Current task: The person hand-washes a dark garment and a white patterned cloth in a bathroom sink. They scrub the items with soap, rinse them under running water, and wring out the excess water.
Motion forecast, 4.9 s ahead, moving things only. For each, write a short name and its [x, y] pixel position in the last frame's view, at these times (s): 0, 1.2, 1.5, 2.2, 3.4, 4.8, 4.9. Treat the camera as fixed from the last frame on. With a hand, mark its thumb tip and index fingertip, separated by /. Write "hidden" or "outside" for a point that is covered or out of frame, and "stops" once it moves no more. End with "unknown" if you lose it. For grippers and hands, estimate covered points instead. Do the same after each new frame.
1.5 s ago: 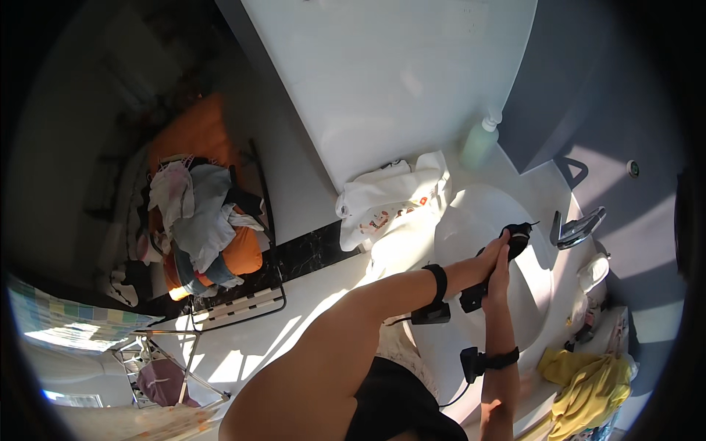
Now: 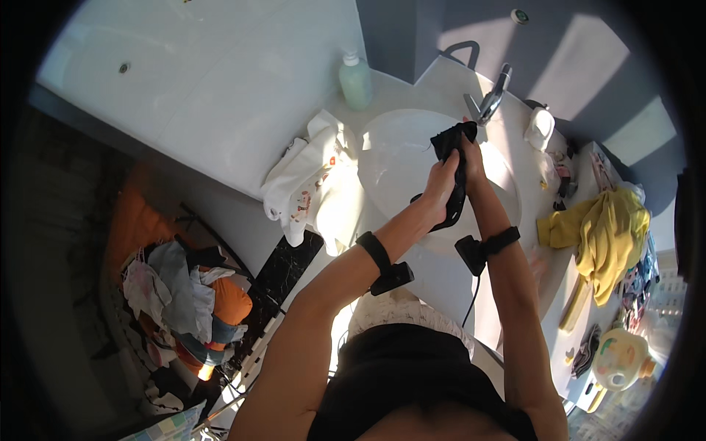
black garment: [452, 160] [451, 156] [453, 148] [446, 152] [439, 184] [427, 158] [434, 163]
left hand: [451, 149]/[464, 161] [451, 137]/[461, 142] [445, 140]/[451, 141] [446, 145]/[452, 142] [440, 155]/[448, 165] [428, 181]/[424, 163] [429, 168]/[431, 161]
right hand: [460, 131]/[460, 120] [455, 146]/[446, 144] [453, 138]/[443, 145] [456, 142]/[442, 143] [457, 136]/[451, 146] [447, 146]/[438, 142] [452, 145]/[441, 146]

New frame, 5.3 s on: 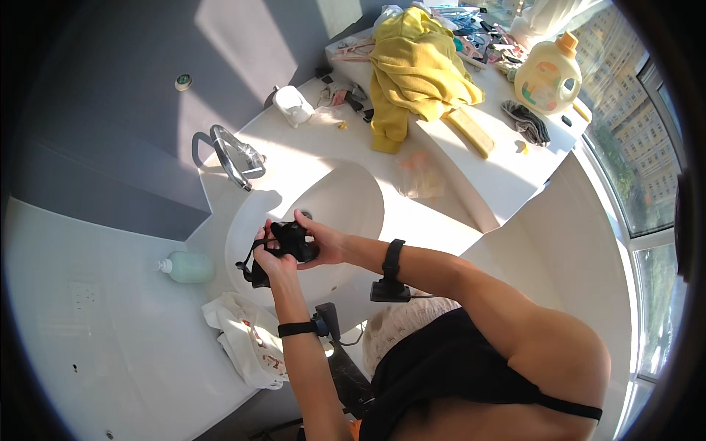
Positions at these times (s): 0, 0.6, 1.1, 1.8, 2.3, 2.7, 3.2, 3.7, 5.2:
black garment: [282, 245] [264, 217] [296, 218] [289, 217] [290, 225] [296, 205] [288, 245] [298, 243] [288, 216]
left hand: [257, 230]/[262, 223] [239, 221]/[257, 200] [275, 215]/[283, 195] [281, 213]/[290, 195] [278, 218]/[283, 197] [267, 208]/[283, 190] [291, 205]/[297, 192] [288, 211]/[302, 197] [277, 218]/[290, 211]
right hand: [295, 213]/[290, 234] [283, 210]/[267, 192] [273, 219]/[270, 197] [281, 197]/[278, 185] [273, 235]/[265, 215] [312, 173]/[307, 192] [290, 227]/[273, 209] [274, 203]/[269, 185] [290, 201]/[295, 201]

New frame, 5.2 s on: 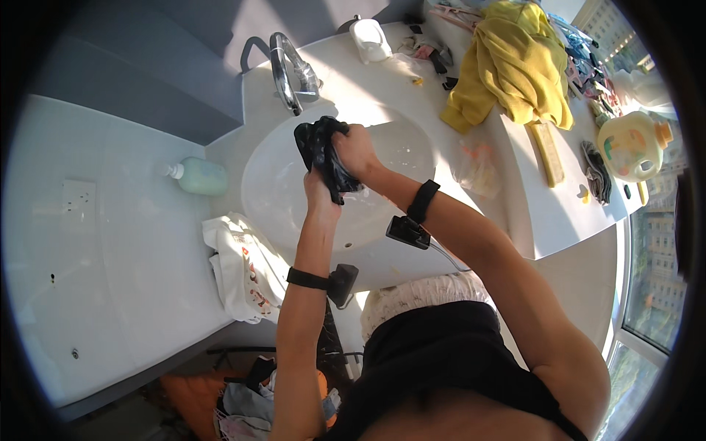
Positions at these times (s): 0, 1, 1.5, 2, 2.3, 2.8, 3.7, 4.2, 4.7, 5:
black garment: [328, 154] [326, 152] [338, 160] [352, 148] [345, 142] [339, 135] [328, 136] [313, 143] [309, 141] [303, 138]
chrome faucet lever: [306, 96] [293, 96] [286, 97] [295, 96] [289, 103] stops
left hand: [314, 153]/[330, 150] [304, 148]/[322, 145] [336, 158]/[336, 157] [348, 145]/[341, 150] [344, 144]/[334, 142] [324, 141]/[318, 141] [333, 113]/[332, 116] [283, 139]/[300, 129] [294, 149]/[312, 135] [296, 147]/[318, 132]
right hand: [335, 139]/[340, 140] [332, 113]/[333, 105] [294, 96]/[291, 88] [306, 92]/[303, 89] [332, 100]/[329, 87] [331, 127]/[329, 123] [333, 113]/[329, 116] [325, 131]/[320, 124] [305, 148]/[306, 133] [305, 147]/[305, 131]

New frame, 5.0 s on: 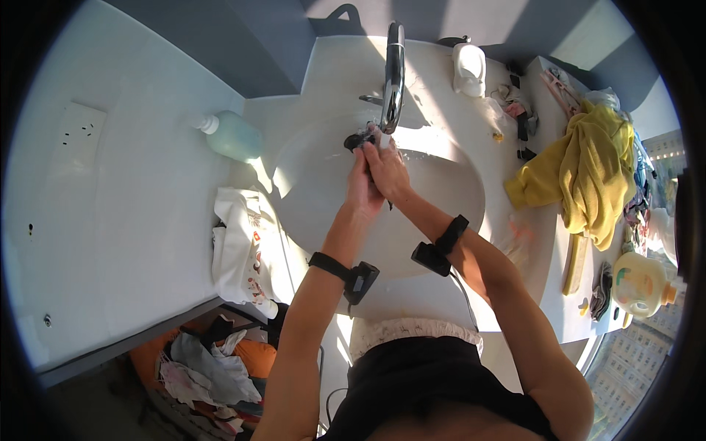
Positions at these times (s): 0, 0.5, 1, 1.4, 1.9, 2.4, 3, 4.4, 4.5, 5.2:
black garment: [362, 142] [396, 163] [357, 162] [357, 149] [361, 148] [351, 144] [369, 161] [374, 171] [372, 171] [379, 192]
left hand: [351, 150]/[378, 142] [386, 149]/[380, 140] [338, 144]/[368, 137] [388, 139]/[402, 133] [371, 150]/[384, 144] [344, 155]/[365, 144] [339, 156]/[343, 150] [358, 143]/[359, 136] [357, 142]/[357, 135] [369, 144]/[368, 152]
right hand: [362, 155]/[365, 135] [400, 135]/[381, 141] [373, 152]/[365, 139] [376, 133]/[369, 128] [369, 136]/[366, 114] [356, 162]/[356, 142] [389, 139]/[378, 141] [371, 144]/[378, 128] [368, 147]/[380, 128] [375, 142]/[383, 147]

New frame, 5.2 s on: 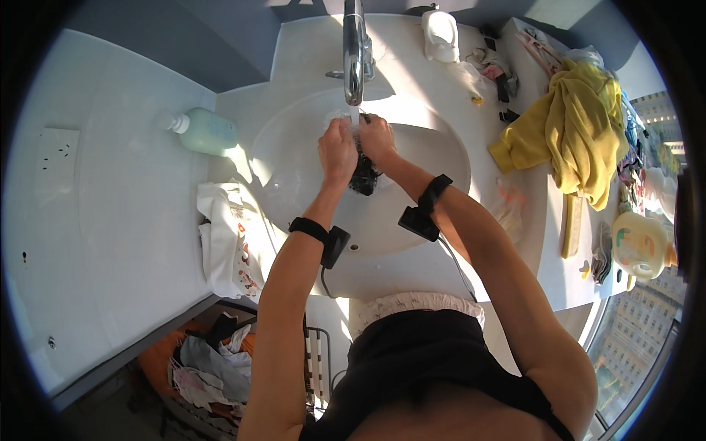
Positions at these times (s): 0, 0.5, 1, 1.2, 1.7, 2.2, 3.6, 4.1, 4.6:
black garment: [362, 168] [358, 161] [362, 147] [369, 135] [371, 115] [355, 131] [350, 141] [352, 134] [346, 136]
left hand: [346, 120]/[346, 128] [355, 135]/[349, 119] [355, 123]/[349, 116] [362, 128]/[350, 114] [358, 114]/[363, 94] [332, 156]/[339, 127] [333, 128]/[357, 121] [326, 125]/[349, 113] [337, 129]/[358, 119]
right hand: [353, 118]/[362, 122] [355, 110]/[349, 125] [372, 113]/[369, 111] [363, 104]/[366, 95] [390, 96]/[386, 100] [365, 109]/[355, 100] [339, 129]/[337, 116] [332, 135]/[333, 121] [341, 124]/[341, 110]

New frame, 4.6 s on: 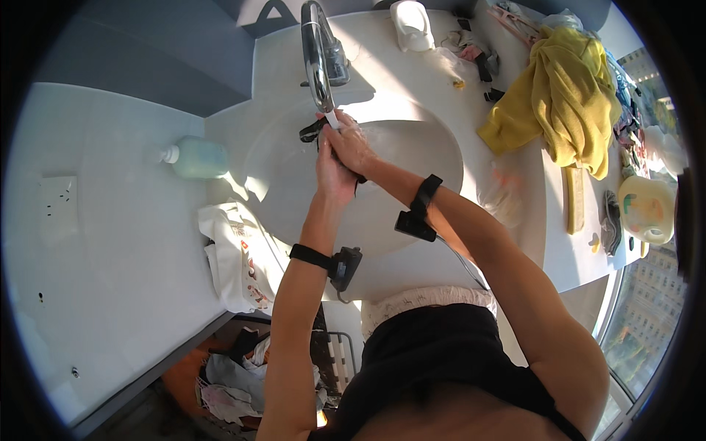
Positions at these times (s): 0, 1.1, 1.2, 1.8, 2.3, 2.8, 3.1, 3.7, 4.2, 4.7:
black garment: [331, 141] [347, 150] [350, 157] [342, 147] [331, 140] [362, 136] [350, 137] [338, 144] [349, 156] [342, 139]
left hand: [320, 136]/[340, 122] [340, 124]/[339, 121] [337, 123]/[342, 124] [314, 125]/[320, 125] [325, 134]/[341, 124] [353, 121]/[358, 124] [312, 125]/[340, 116] [326, 124]/[339, 120] [318, 133]/[330, 132] [332, 150]/[321, 139]
right hand: [323, 131]/[322, 116] [340, 114]/[340, 114] [339, 114]/[341, 121] [346, 122]/[350, 122] [325, 158]/[313, 140] [354, 99]/[351, 102] [354, 106]/[346, 109] [320, 127]/[325, 126] [341, 124]/[340, 127] [340, 118]/[349, 92]

